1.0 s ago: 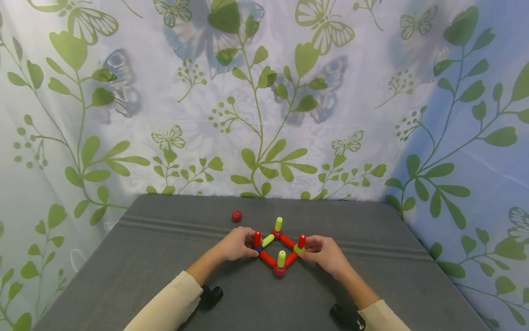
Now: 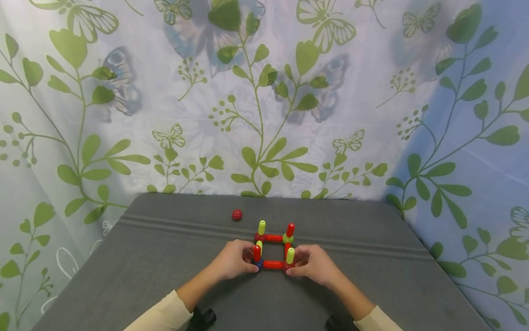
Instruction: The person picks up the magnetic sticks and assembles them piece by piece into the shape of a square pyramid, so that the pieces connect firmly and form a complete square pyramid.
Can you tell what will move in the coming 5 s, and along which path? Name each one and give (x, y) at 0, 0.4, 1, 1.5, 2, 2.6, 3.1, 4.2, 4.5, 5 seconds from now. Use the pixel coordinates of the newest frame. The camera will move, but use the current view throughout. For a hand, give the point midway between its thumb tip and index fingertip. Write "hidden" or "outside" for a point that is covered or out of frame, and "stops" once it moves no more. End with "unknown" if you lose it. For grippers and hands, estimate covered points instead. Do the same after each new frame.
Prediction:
left hand: (262, 266) (263, 265) (263, 257) (268, 252) (271, 251) (270, 247) (267, 229) (271, 238) (267, 236) (251, 224)
right hand: (292, 270) (293, 270) (293, 258) (289, 254) (287, 252) (289, 246) (292, 232) (286, 238) (288, 238) (293, 239)

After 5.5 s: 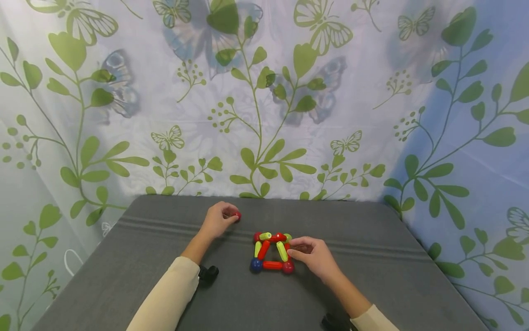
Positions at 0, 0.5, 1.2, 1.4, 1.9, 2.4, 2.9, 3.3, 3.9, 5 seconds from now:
red magnetic ball: (236, 216) (236, 216) (236, 216) (236, 217) (248, 223) (261, 226) (271, 230) (273, 235) stops
left hand: (241, 216) (241, 215) (242, 217) (242, 217) (255, 224) (268, 228) (278, 233) (280, 238) (279, 238) (271, 253)
right hand: (292, 249) (291, 262) (291, 268) (291, 268) (291, 267) (291, 267) (291, 266) (291, 266) (290, 265) (288, 258)

